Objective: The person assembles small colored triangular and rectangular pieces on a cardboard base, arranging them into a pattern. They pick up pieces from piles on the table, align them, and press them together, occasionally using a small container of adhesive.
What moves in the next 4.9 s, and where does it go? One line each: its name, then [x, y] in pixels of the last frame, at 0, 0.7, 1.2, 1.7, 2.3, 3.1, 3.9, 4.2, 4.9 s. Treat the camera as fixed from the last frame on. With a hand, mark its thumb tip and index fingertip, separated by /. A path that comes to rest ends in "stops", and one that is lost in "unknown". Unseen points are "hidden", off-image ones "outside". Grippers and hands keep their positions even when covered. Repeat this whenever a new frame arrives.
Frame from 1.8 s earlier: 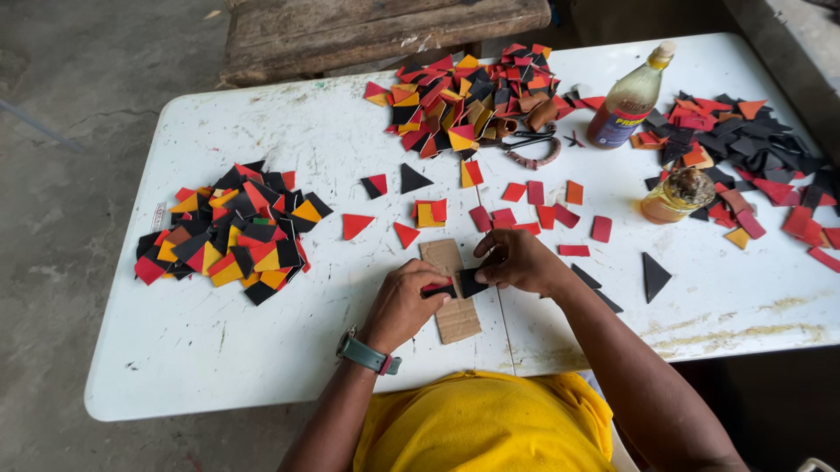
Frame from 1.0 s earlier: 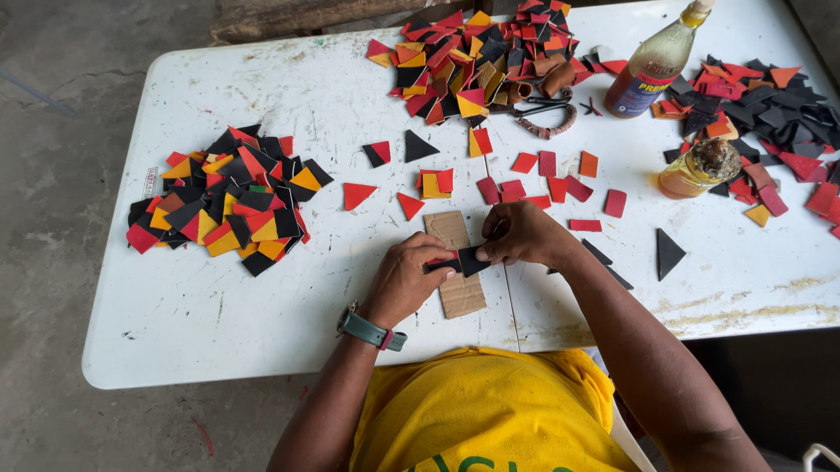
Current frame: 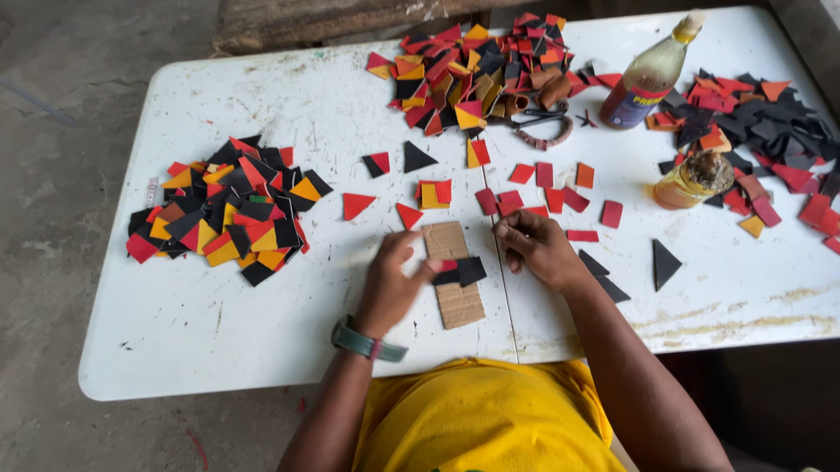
red and black leather patch: [445, 271] [461, 264] [464, 266] [465, 271] [462, 274] [461, 267] [465, 255] [472, 258] [466, 262]
black leather piece: [471, 270] [497, 270] [500, 274] [499, 280] [497, 280] [495, 278] [501, 265] stops
left hand: [438, 260]/[423, 230] [479, 273]/[479, 255] [481, 277]/[483, 245] [480, 281]/[478, 243] [476, 283]/[474, 246] [481, 268]/[480, 255] [480, 272]/[476, 254] [487, 276]/[486, 240] [481, 277]/[468, 237]
right hand: [498, 225]/[498, 233] [497, 277]/[490, 263] [502, 278]/[491, 264] [500, 287]/[492, 273] [496, 289]/[493, 274] [496, 275]/[489, 268] [501, 278]/[496, 263] [511, 282]/[504, 272] [496, 281]/[498, 276]

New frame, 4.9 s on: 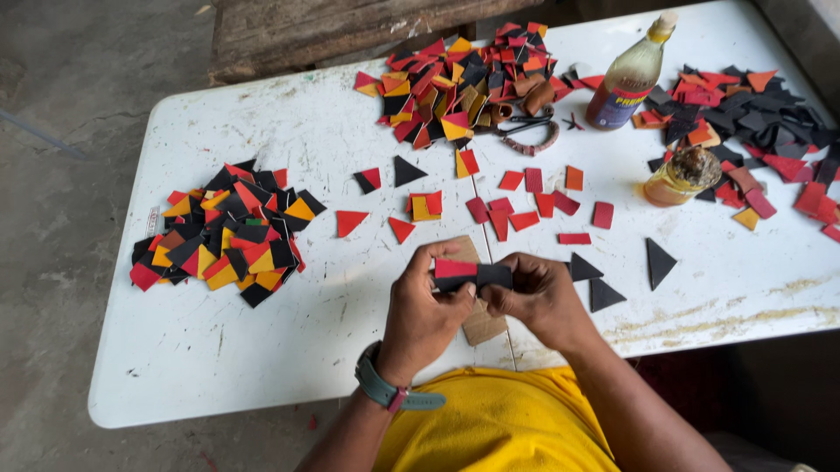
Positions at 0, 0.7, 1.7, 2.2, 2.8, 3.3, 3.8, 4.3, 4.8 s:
red and black leather patch: [455, 274] [456, 271] [203, 247] hidden hidden hidden hidden hidden hidden
orange-red and yellow leather patch: [427, 206] [427, 206] [427, 206] [427, 206] [447, 203] [397, 252] [369, 275] [372, 280] [320, 280]
left hand: [472, 289]/[457, 249] [469, 275]/[478, 269] [236, 253]/[184, 238] [436, 215]/[434, 195] [440, 209]/[437, 199] [403, 260]/[399, 244] [384, 287]/[376, 262] [377, 280]/[371, 277] [328, 282]/[321, 274]
right hand: [488, 291]/[491, 286] [497, 276]/[484, 277] [494, 328]/[491, 288] [483, 336]/[483, 297] [484, 333]/[485, 292] [487, 327]/[487, 284] [471, 313]/[470, 272] [398, 286]/[380, 256] [394, 301]/[386, 280]

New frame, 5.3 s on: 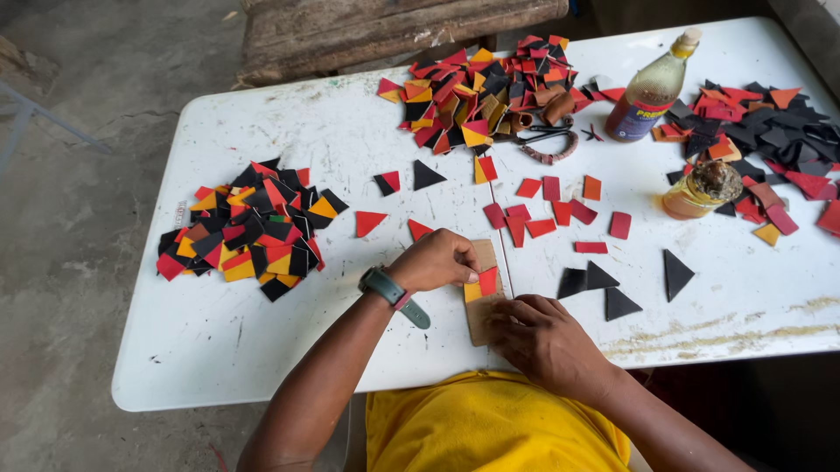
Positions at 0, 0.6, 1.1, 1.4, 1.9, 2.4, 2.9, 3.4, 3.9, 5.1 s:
black leather triangle: [571, 282] [571, 282] [571, 282] [571, 282] [571, 282] [571, 282] [571, 282] [571, 282] [575, 279] [508, 280]
left hand: [472, 276]/[470, 270] [475, 282]/[468, 272] [472, 284]/[463, 257] [469, 274]/[466, 251] [461, 321]/[454, 302] [459, 317]/[452, 301] [453, 315]/[448, 305] [450, 317]/[445, 309] [450, 314]/[446, 306] [485, 300]/[487, 282]
right hand: [500, 350]/[490, 332] [506, 351]/[497, 328] [506, 356]/[499, 334] [518, 357]/[513, 341] [521, 347]/[513, 330] [555, 357]/[555, 349] [668, 268]/[661, 255] [619, 275]/[616, 261] [582, 285]/[590, 272] [518, 272]/[517, 265]

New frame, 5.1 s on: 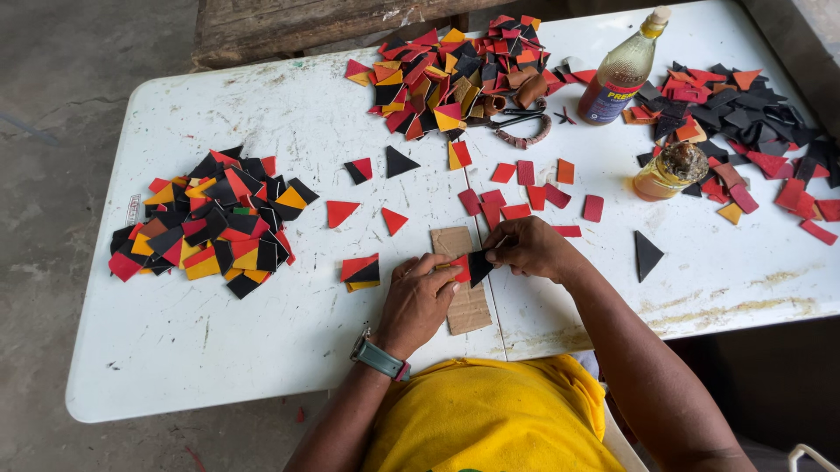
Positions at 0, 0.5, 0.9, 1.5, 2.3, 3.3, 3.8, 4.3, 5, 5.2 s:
orange-red and yellow leather patch: [455, 270] [456, 271] [453, 270] [453, 270] [466, 279] [464, 282] [468, 297] [469, 286] [464, 287] [484, 294]
black leather triangle: [479, 266] [480, 267] [479, 264] [479, 264] [492, 270] [498, 276] [493, 286] [493, 284] [494, 285] [511, 281]
left hand: [457, 286]/[458, 268] [458, 287]/[463, 270] [404, 268]/[396, 240] [387, 259]/[394, 241] [478, 278]/[473, 262] [477, 290]/[473, 261] [479, 281]/[481, 272] [477, 272]/[476, 251] [487, 276]/[479, 263] [493, 279]/[489, 262]
right hand: [489, 258]/[487, 251] [486, 260]/[487, 252] [520, 289]/[522, 279] [520, 293]/[521, 284] [503, 287]/[501, 246] [489, 295]/[487, 263] [495, 286]/[491, 277] [499, 275]/[492, 273] [495, 282]/[495, 277] [495, 279]/[501, 276]

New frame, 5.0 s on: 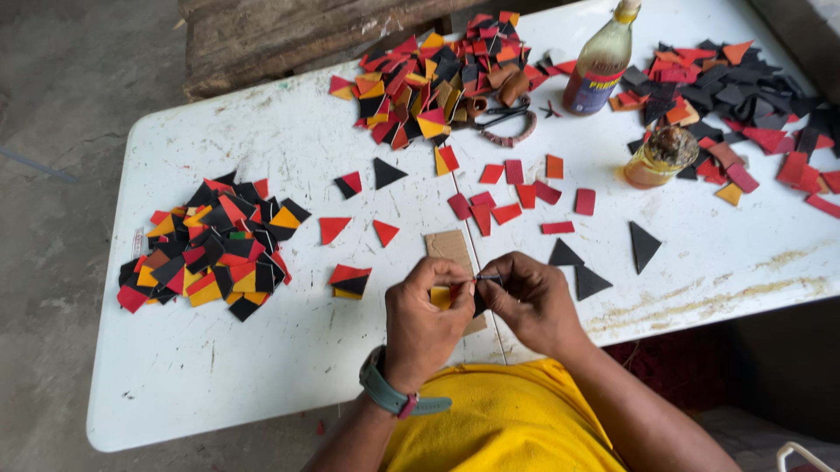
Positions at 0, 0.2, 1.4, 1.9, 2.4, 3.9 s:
orange-red and yellow leather patch: [449, 296] [468, 303] [457, 281] [461, 290] [441, 273] [432, 270]
black leather triangle: [483, 291] [500, 286] [492, 273] [493, 282] [478, 267] [452, 259]
left hand: [472, 284]/[462, 271] [476, 287]/[471, 270] [464, 293]/[447, 256] [467, 296]/[445, 268] [450, 280]/[433, 241] [437, 281]/[431, 267]
right hand: [482, 289]/[483, 283] [483, 285]/[489, 282] [490, 285]/[486, 259] [484, 293]/[478, 264] [488, 279]/[481, 257] [460, 307]/[448, 271]

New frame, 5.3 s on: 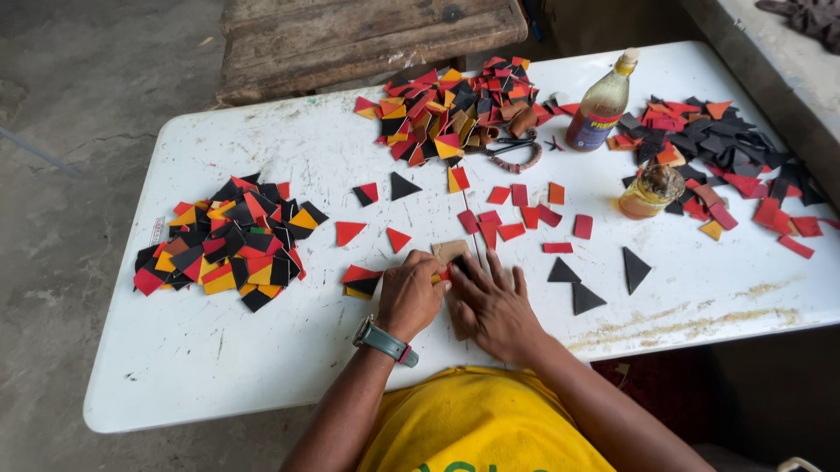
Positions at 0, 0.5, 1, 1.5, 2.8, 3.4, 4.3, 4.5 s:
brown cardboard strip: [458, 290] [458, 290] [458, 290] [458, 290] [484, 283] stops
orange-red and yellow leather patch: [440, 275] [445, 275] [307, 220] [268, 241] stops
black leather triangle: [458, 265] [462, 269] [320, 207] [284, 226] stops
red and black leather patch: [362, 279] [362, 279] [362, 279] [389, 285] [416, 274] [473, 286] [474, 306] [478, 309]
left hand: [449, 287]/[441, 273] [450, 285]/[441, 270] [306, 219]/[304, 214] [387, 295]/[381, 277] [409, 271]/[407, 268] [462, 289]/[459, 267] [475, 293]/[473, 290] [472, 293]/[471, 294]
right hand: [459, 306]/[455, 268] [459, 313]/[459, 282] [465, 305]/[471, 292] [466, 300]/[468, 276] [434, 334]/[424, 313] [481, 297]/[477, 283] [487, 299]/[486, 299] [479, 297]/[480, 299]

